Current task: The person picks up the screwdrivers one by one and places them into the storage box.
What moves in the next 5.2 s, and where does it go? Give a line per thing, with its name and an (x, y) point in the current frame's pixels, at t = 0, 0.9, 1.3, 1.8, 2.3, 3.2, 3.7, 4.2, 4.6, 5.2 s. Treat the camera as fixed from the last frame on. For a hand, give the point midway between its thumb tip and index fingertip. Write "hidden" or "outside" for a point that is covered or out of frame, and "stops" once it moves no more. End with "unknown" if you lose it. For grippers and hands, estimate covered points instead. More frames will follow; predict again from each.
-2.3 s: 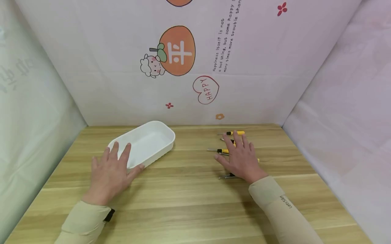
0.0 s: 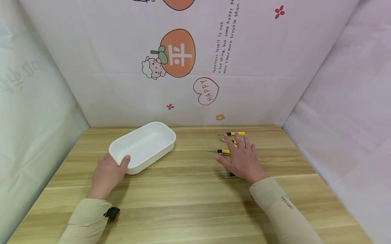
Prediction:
white plastic storage box: (143, 147) (144, 148) (146, 149) (149, 152) (152, 153) (158, 156) (160, 157) (162, 159) (164, 161) (167, 163)
left hand: (124, 156) (126, 160) (127, 161) (129, 163) (129, 161) (133, 160) (134, 160) (135, 161) (137, 163) (140, 164)

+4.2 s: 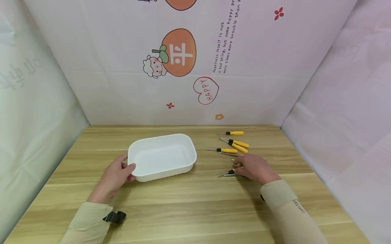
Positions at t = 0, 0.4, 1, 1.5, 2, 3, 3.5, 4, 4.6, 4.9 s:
white plastic storage box: (162, 157) (164, 159) (167, 161) (169, 162) (171, 164) (173, 165) (174, 166) (175, 166) (177, 167) (178, 168)
yellow screwdriver with black collar: (233, 171) (233, 170) (232, 169) (231, 168) (230, 167) (228, 157) (222, 153) (215, 151) (203, 149) (199, 148)
left hand: (136, 159) (137, 161) (140, 162) (142, 163) (145, 165) (146, 166) (147, 166) (148, 166) (149, 166) (151, 166)
right hand: (237, 169) (237, 170) (236, 169) (236, 169) (235, 168) (232, 159) (227, 154) (220, 154) (209, 153) (204, 152)

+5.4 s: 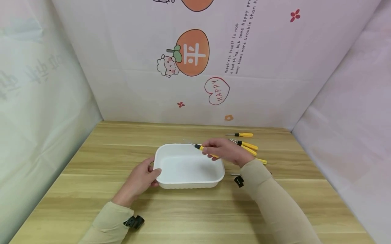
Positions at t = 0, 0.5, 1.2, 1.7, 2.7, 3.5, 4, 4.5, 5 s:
yellow screwdriver with black collar: (201, 148) (196, 150) (194, 154) (195, 158) (194, 161) stops
right hand: (206, 152) (201, 152) (199, 156) (200, 159) (199, 162) (201, 163) (201, 161) (201, 162) (203, 163)

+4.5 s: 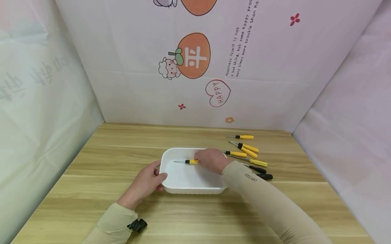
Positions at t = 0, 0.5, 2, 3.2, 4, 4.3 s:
right hand: (202, 164) (204, 165) (204, 163) (211, 151) (228, 137) (233, 135)

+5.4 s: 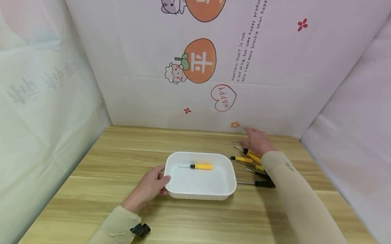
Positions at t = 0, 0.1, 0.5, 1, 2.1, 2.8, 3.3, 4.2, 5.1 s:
right hand: (247, 135) (248, 135) (249, 135) (249, 138) (251, 140) (251, 143) (253, 146) (254, 147) (251, 140)

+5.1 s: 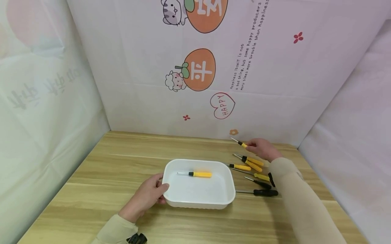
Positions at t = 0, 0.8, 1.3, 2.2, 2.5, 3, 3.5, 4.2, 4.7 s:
yellow screwdriver with black collar: (244, 145) (242, 145) (239, 145) (231, 146) (229, 147) (224, 150) (221, 152) (212, 157) (206, 161)
right hand: (250, 147) (247, 148) (245, 148) (237, 149) (235, 151) (231, 154) (227, 156) (219, 161) (213, 164)

